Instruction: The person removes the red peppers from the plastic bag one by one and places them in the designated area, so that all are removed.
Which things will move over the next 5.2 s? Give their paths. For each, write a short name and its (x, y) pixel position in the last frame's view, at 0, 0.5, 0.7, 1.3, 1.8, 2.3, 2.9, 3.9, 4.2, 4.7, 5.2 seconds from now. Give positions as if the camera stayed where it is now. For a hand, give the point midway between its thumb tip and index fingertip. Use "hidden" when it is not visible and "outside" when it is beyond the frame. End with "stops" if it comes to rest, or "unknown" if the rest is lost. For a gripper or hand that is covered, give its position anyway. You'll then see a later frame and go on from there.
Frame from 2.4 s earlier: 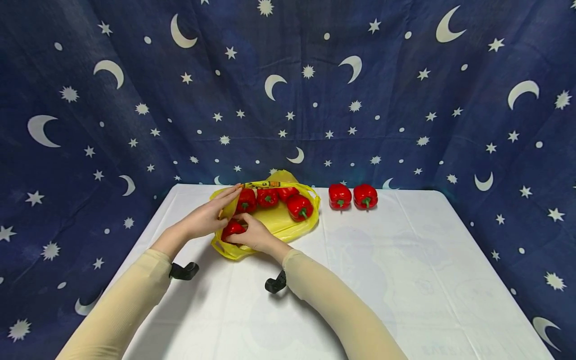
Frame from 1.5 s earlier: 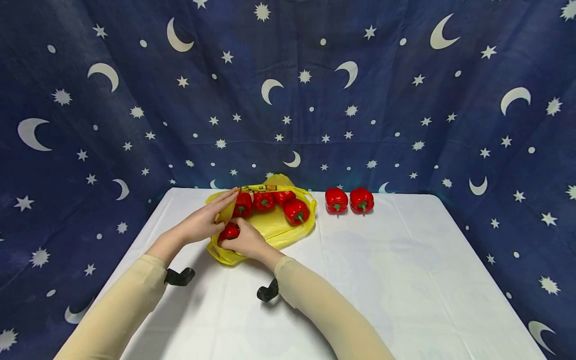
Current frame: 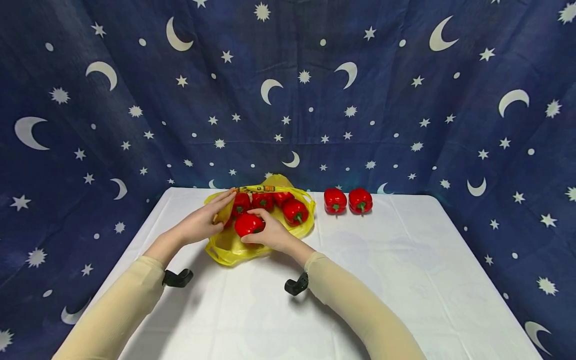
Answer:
red bell pepper: (249, 225) (274, 217) (289, 211) (343, 192) (374, 183) (390, 185) (390, 193) (389, 201) stops
right hand: (245, 225) (271, 215) (288, 209) (343, 189) (376, 180) (392, 180) (392, 188) (391, 195) stops

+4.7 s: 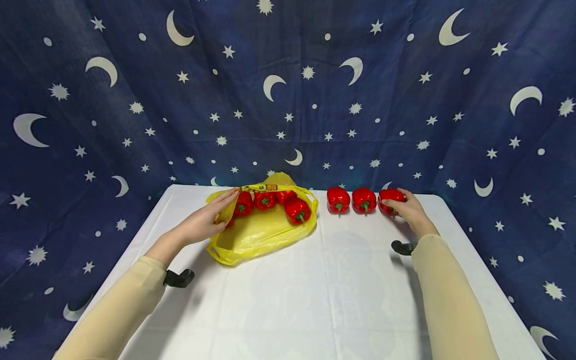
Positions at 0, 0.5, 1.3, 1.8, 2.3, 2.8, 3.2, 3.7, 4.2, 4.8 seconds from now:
right hand: (395, 195) (398, 195) (409, 174) (364, 178) (335, 194) (313, 206) (303, 209) (298, 210) (294, 212) (288, 216)

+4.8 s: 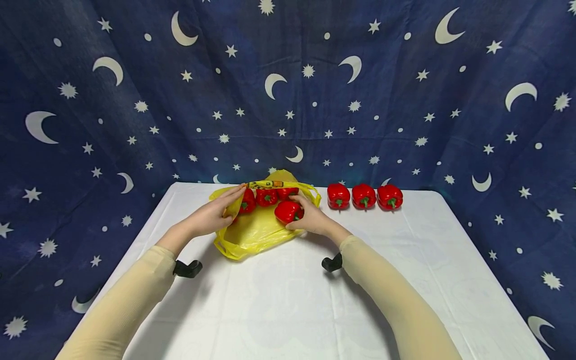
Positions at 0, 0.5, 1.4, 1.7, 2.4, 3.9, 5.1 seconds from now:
red bell pepper: (289, 211) (288, 211) (294, 211) (309, 206) (370, 184) (424, 196) (420, 198)
right hand: (289, 212) (288, 211) (296, 212) (311, 206) (373, 184) (430, 193) (427, 197)

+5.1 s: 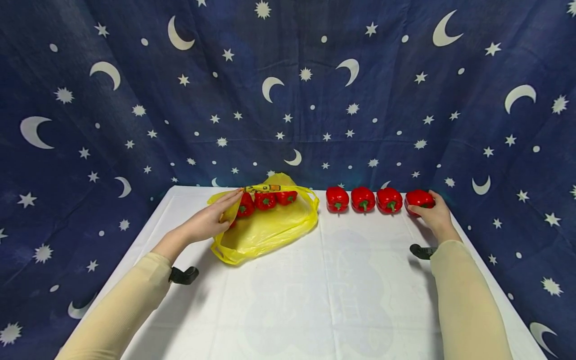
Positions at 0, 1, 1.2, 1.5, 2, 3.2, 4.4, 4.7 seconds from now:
right hand: (428, 200) (439, 186) (427, 176) (390, 174) (324, 199) (254, 213) (229, 214) (225, 216)

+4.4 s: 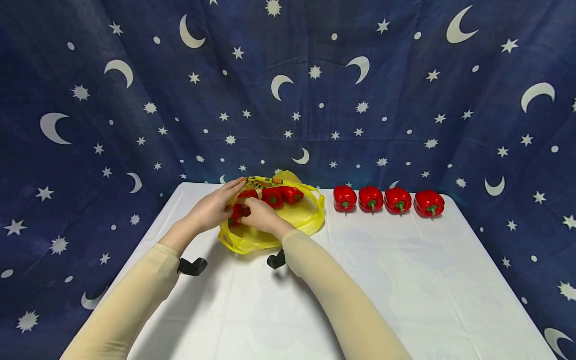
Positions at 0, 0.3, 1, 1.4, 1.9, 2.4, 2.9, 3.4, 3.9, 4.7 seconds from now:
red bell pepper: (239, 213) (237, 213) (238, 221) (235, 220) (242, 224) (261, 223) (257, 224) (258, 224) (259, 224) (271, 217)
right hand: (237, 212) (233, 213) (242, 216) (231, 221) (245, 225) (264, 224) (258, 225) (258, 223) (258, 224) (275, 218)

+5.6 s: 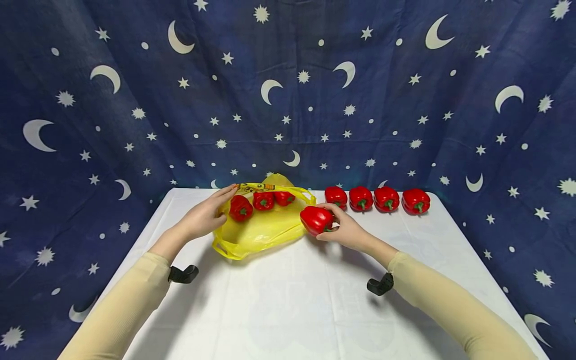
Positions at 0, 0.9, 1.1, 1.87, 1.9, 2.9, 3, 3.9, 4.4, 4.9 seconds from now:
red bell pepper: (316, 220) (337, 225) (339, 226) stops
right hand: (319, 222) (338, 226) (340, 228) (343, 226) (343, 226) (345, 226) (345, 225) (293, 217) (260, 207) (246, 204)

